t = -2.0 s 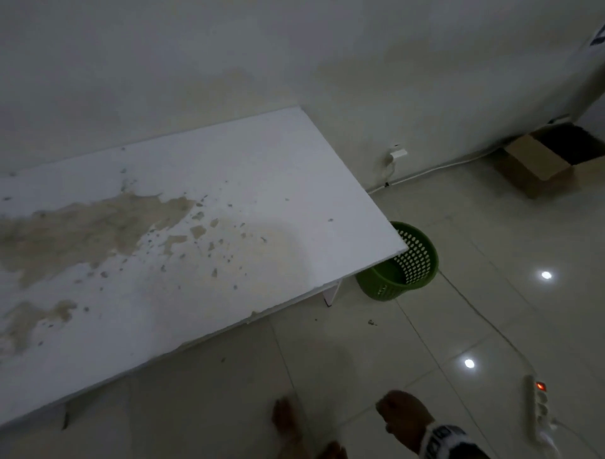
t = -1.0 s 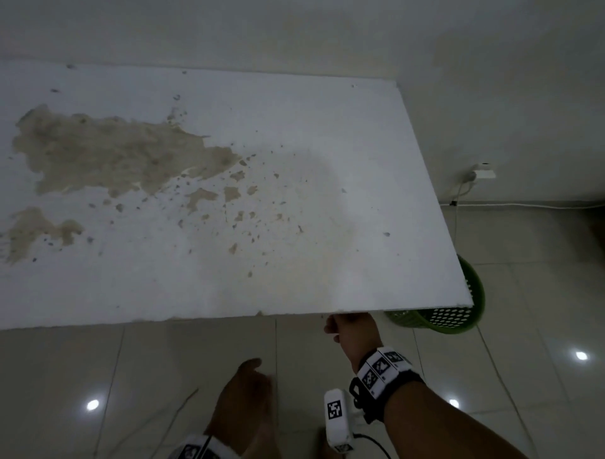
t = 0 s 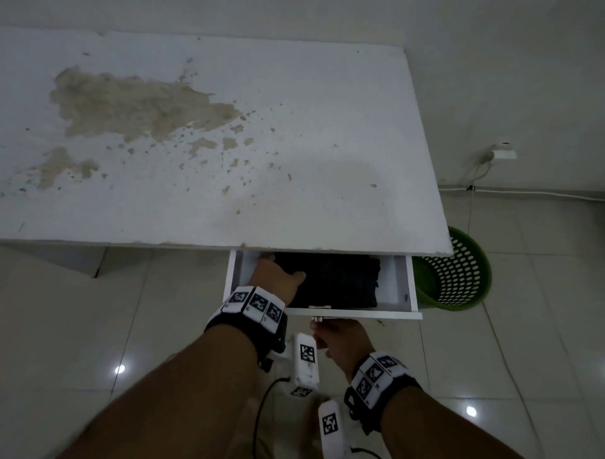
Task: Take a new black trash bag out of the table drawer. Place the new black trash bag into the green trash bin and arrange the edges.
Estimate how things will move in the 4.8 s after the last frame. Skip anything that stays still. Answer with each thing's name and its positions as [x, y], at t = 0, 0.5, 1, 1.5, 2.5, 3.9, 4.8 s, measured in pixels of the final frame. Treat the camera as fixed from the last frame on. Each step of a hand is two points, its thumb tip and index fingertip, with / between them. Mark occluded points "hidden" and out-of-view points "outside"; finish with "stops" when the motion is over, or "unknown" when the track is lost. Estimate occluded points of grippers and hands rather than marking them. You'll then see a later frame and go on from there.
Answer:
white table drawer: [323, 295] [322, 300] [337, 270] [331, 266] [320, 258] stops
black trash bag: [331, 280] [328, 285] [268, 222] [284, 221] [564, 313] outside outside
left hand: [308, 271]/[282, 269] [309, 280]/[303, 291] [236, 229]/[225, 206] [251, 226]/[250, 201] [563, 303]/[542, 298] outside outside
right hand: [314, 324]/[314, 339] [313, 327]/[311, 344] [314, 288]/[309, 299] [326, 268]/[319, 274] [583, 351]/outside outside outside

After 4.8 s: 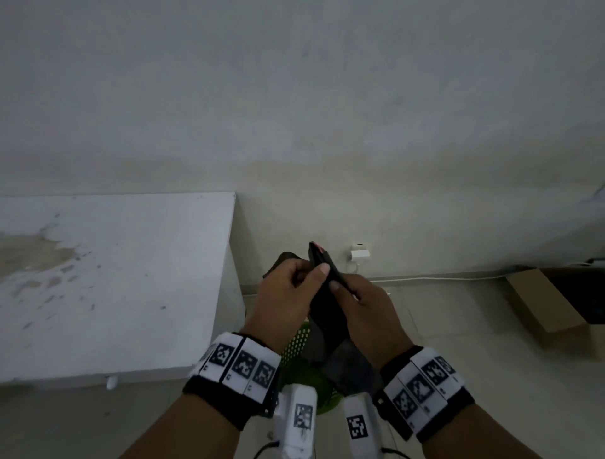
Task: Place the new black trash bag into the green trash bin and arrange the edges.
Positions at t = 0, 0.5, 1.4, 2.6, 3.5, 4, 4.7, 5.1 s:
black trash bag: [326, 308] [328, 286] [323, 288] [346, 298] [312, 379] [308, 380] [308, 349] [309, 358]
left hand: [326, 264]/[323, 276] [299, 250]/[289, 251] [292, 233]/[299, 235] [294, 221]/[286, 225] [285, 352]/[289, 351] [270, 366]/[280, 366] [289, 326]/[274, 312] [287, 343]/[277, 354]
right hand: [334, 281]/[321, 282] [360, 259]/[347, 262] [378, 270]/[376, 289] [412, 253]/[410, 256] [338, 357]/[337, 359] [339, 362]/[331, 366] [332, 325]/[342, 316] [333, 342]/[345, 358]

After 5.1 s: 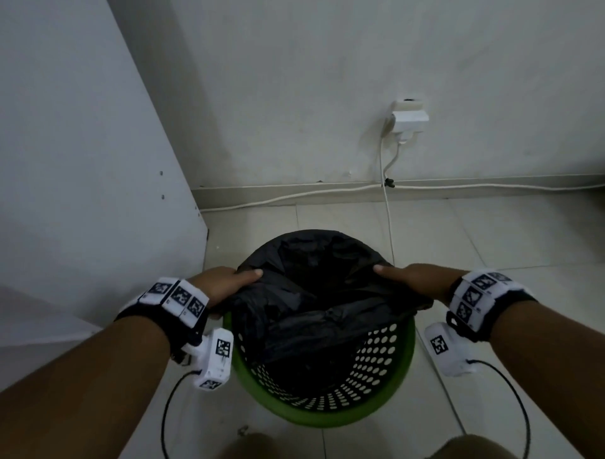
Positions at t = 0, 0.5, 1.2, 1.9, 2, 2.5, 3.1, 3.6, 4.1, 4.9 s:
black trash bag: [320, 298] [322, 315] [323, 305] [319, 317] [319, 315] [318, 321] [320, 337] [316, 313] [319, 323] [318, 306]
left hand: [269, 266]/[252, 292] [256, 335]/[245, 352] [231, 334]/[246, 324] [220, 306]/[230, 313] [225, 290]/[239, 303] [220, 301]/[230, 306] [255, 344]/[265, 356] [249, 316]/[248, 331] [241, 341]/[242, 347] [278, 328]/[296, 337]
right hand: [372, 265]/[393, 297] [390, 324]/[408, 352] [419, 332]/[400, 311] [406, 315]/[403, 304] [412, 308]/[406, 305] [401, 284]/[383, 311] [380, 346]/[372, 355] [371, 330]/[360, 342] [403, 344]/[385, 348] [361, 356]/[351, 339]

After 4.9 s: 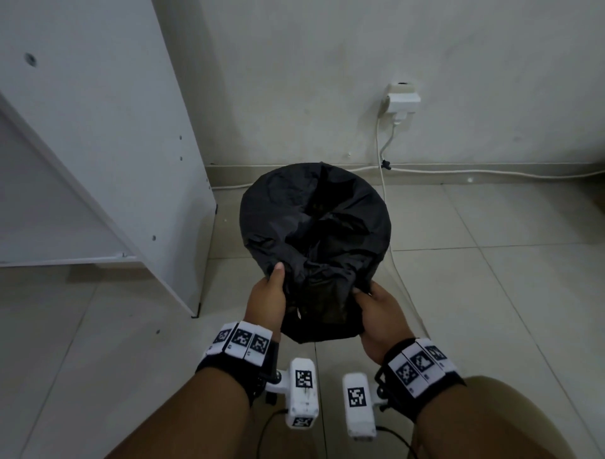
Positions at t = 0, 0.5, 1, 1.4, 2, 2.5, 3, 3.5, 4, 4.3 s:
black trash bag: [316, 246] [316, 248] [313, 239] [312, 234] [310, 233] stops
left hand: [280, 261]/[296, 275] [275, 290]/[279, 289] [286, 285]/[301, 296] [302, 287]/[307, 299] [304, 293]/[308, 290] [297, 293]/[299, 281] [296, 291]/[297, 289] [297, 291]/[301, 286] [289, 290]/[298, 285] [290, 300]/[299, 294]
right hand: [352, 289]/[344, 277] [359, 303]/[348, 296] [339, 302]/[340, 311] [332, 287]/[320, 294] [317, 291]/[326, 305] [309, 296]/[307, 304] [312, 289]/[313, 301] [315, 288]/[314, 299] [318, 289]/[316, 296] [320, 290]/[328, 306]

